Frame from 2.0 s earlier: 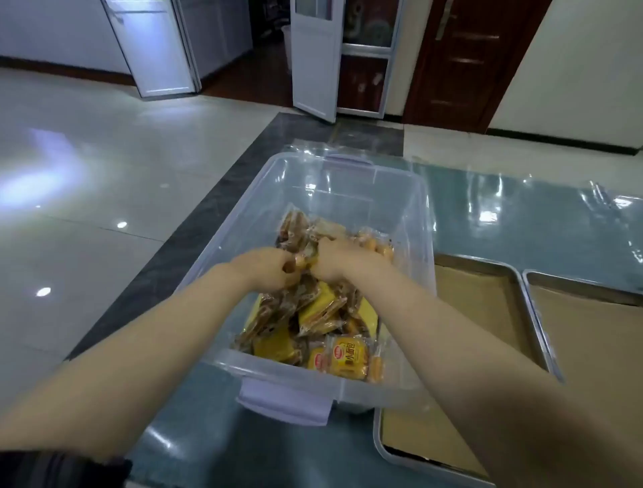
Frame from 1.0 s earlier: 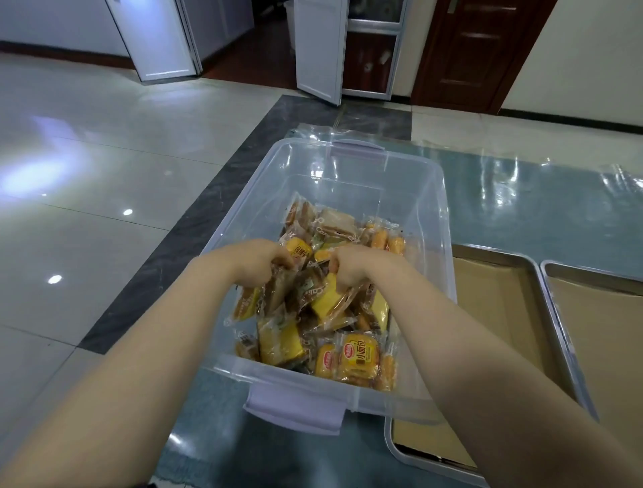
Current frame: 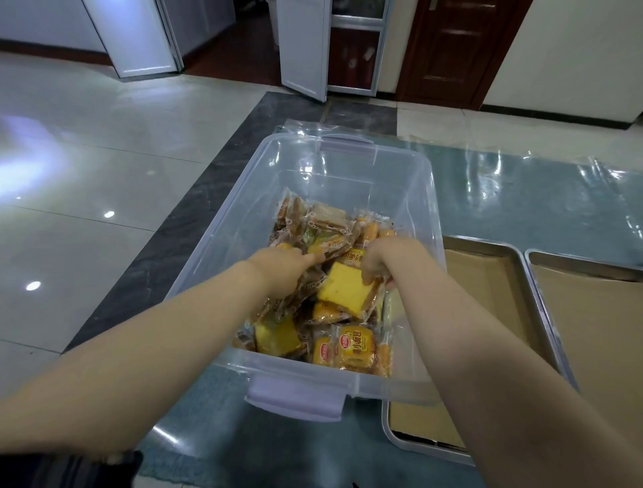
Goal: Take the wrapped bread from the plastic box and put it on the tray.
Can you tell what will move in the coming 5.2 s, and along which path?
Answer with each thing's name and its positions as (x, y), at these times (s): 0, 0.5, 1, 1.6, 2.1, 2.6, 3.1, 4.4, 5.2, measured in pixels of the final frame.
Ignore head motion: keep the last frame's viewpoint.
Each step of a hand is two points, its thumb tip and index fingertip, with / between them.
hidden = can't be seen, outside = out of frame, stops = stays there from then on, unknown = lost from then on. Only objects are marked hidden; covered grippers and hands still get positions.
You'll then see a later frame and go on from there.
brown wrapped bread slices (bunch): (299, 290) (293, 295) (292, 285) (302, 244) (395, 221) (539, 240) (540, 312) (459, 417) (445, 399)
yellow wrapped bread slice: (257, 300) (261, 315) (263, 297) (282, 286) (421, 306) outside outside hidden outside
yellow wrapped bread slices (pair): (347, 289) (336, 293) (348, 281) (372, 230) (499, 203) outside outside (615, 343) outside
left hand: (292, 271)/(324, 251) (295, 282)/(316, 272) (295, 262)/(296, 263) (290, 229)/(287, 232) (382, 218)/(384, 223) (570, 232)/(582, 229) (580, 310)/(580, 310) (498, 380)/(505, 363) (633, 390)/outside
right hand: (365, 281)/(375, 265) (349, 285)/(363, 273) (363, 264)/(375, 257) (391, 204)/(406, 198) (512, 201)/(499, 200) outside/(636, 240) outside (623, 340)/(614, 337) outside

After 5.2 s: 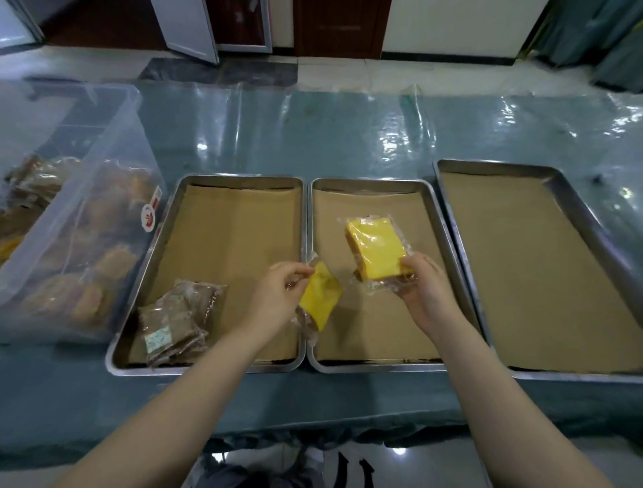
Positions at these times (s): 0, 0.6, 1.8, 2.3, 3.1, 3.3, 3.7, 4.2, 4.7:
yellow wrapped bread slice: (320, 295) (324, 311) (320, 320) (312, 327) stops
yellow wrapped bread slices (pair): (377, 250) (367, 297) (360, 320) (345, 336) stops
brown wrapped bread slices (second bunch): (11, 224) (11, 224) (11, 224) (11, 224) (11, 224) (11, 224) (25, 211) (34, 209) (35, 214)
brown wrapped bread slices (third bunch): (45, 179) (45, 179) (45, 179) (45, 179) (45, 179) (45, 179) (32, 170) (51, 165) (41, 162)
left hand: (304, 278)/(313, 270) (309, 304)/(311, 298) (330, 332)/(320, 315) (258, 254)/(255, 235) outside outside (1, 226)/outside (1, 222)/(10, 210) (3, 227)/(12, 205)
right hand: (398, 260)/(400, 258) (382, 313)/(364, 315) (394, 326)/(391, 308) (315, 250)/(316, 235) outside (11, 161)/(28, 144) (54, 188)/(57, 157) (12, 202)/(56, 171) (37, 171)/(58, 167)

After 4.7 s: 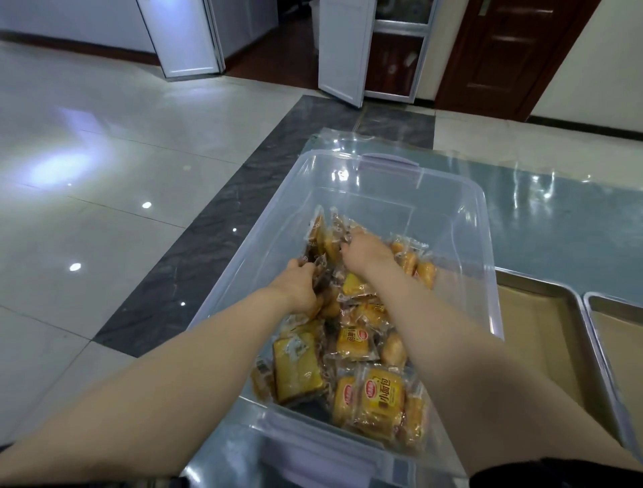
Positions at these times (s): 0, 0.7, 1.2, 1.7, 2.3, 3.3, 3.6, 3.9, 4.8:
brown wrapped bread slices (second bunch): (320, 276) (317, 283) (317, 290) (329, 313) (427, 320) outside outside outside (580, 487)
brown wrapped bread slices (third bunch): (347, 231) (380, 228) (402, 234) (429, 249) (537, 276) outside outside outside outside
left hand: (314, 294)/(314, 268) (302, 285)/(302, 280) (300, 286)/(310, 275) (303, 304)/(320, 280) (399, 308)/(419, 270) outside outside outside outside
right hand: (346, 241)/(352, 236) (406, 237)/(403, 247) (428, 237)/(428, 252) (454, 244)/(452, 262) (558, 285)/(530, 279) outside outside outside outside

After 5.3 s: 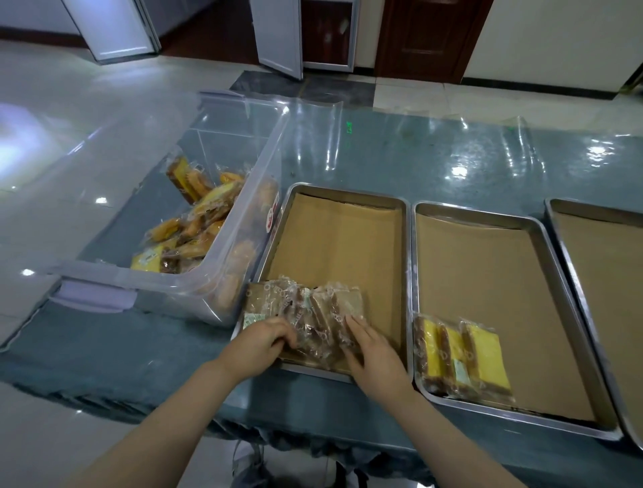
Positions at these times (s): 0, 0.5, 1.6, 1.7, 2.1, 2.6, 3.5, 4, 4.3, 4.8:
brown wrapped bread slices (third bunch): (340, 312) (341, 314) (350, 320) stops
yellow wrapped bread slice with label: (149, 260) (149, 260) (149, 260) (149, 260) (149, 260) (149, 260) (139, 260) (141, 240) (139, 235) (132, 217)
yellow wrapped bread slices (second pair): (217, 199) (217, 199) (217, 199) (217, 199) (212, 200) (220, 202) (215, 191) (217, 188) (213, 186) (207, 155)
left hand: (276, 342)/(293, 347) (294, 325)/(310, 328) (123, 147)/(130, 134) (117, 145)/(125, 135) (158, 198)/(165, 197) (159, 255)/(183, 237) (154, 239)/(160, 228) (156, 220)/(164, 206) (159, 218)/(165, 203) (144, 194)/(151, 182)
right hand: (346, 347)/(349, 311) (365, 330)/(350, 311) (221, 158)/(204, 145) (204, 157)/(188, 146) (208, 180)/(214, 185) (219, 197)/(227, 194) (222, 171)/(222, 171) (229, 156)/(225, 164) (213, 145)/(212, 158) (214, 107)/(204, 102)

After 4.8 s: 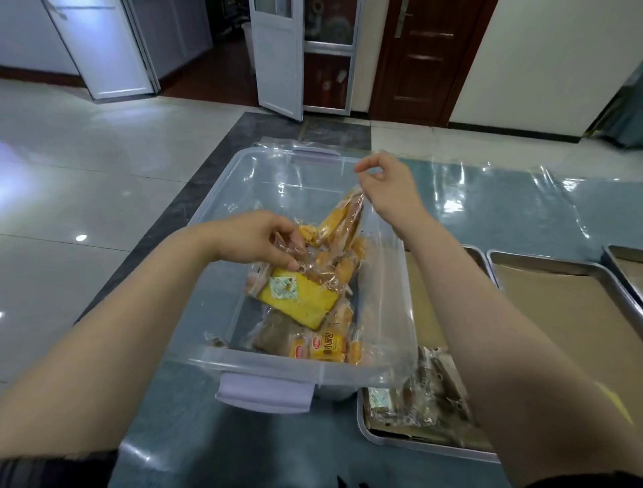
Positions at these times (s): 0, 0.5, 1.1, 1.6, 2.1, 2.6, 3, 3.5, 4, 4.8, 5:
yellow wrapped bread slice with label: (297, 296) (479, 283) outside outside outside outside outside outside outside hidden hidden
yellow wrapped bread slices (second pair): (341, 220) (469, 198) (596, 295) outside outside outside outside outside stops
left hand: (301, 267)/(303, 253) (418, 210)/(419, 199) (579, 304)/(587, 290) (637, 368)/(621, 353) outside (640, 411)/(596, 374) outside/(610, 375) (615, 397)/(597, 373) (581, 382)/(572, 358) (403, 209)/(404, 182) (316, 203)/(318, 182)
right hand: (367, 176)/(356, 171) (521, 141)/(528, 129) outside outside outside outside outside (638, 425)/(642, 428) (619, 436)/(616, 437) (445, 231)/(442, 235) (373, 226)/(372, 232)

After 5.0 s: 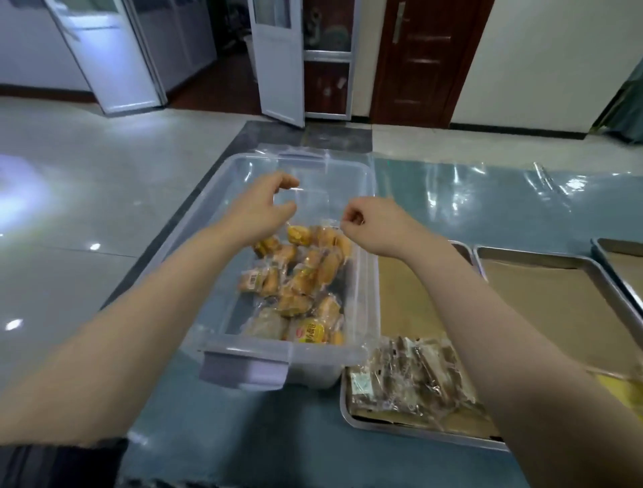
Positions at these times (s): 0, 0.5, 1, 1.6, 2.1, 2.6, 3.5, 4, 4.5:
small bun pack with yellow and red label: (311, 331) (311, 331) (311, 331) (311, 331) (303, 335) (270, 316) stops
left hand: (292, 201)/(295, 183) (260, 261)/(260, 253) (252, 232)/(252, 220) (246, 247)/(247, 244) (253, 248)/(258, 239) (255, 244)/(257, 232) (255, 269)/(267, 251) (262, 267)/(262, 257) (250, 269)/(274, 256)
right hand: (345, 221)/(344, 227) (290, 272)/(292, 266) (269, 308)/(274, 309) (291, 314)/(288, 313) (296, 329)/(291, 311) (279, 278)/(295, 268) (321, 265)/(322, 257) (283, 276)/(290, 246) (302, 275)/(291, 259)

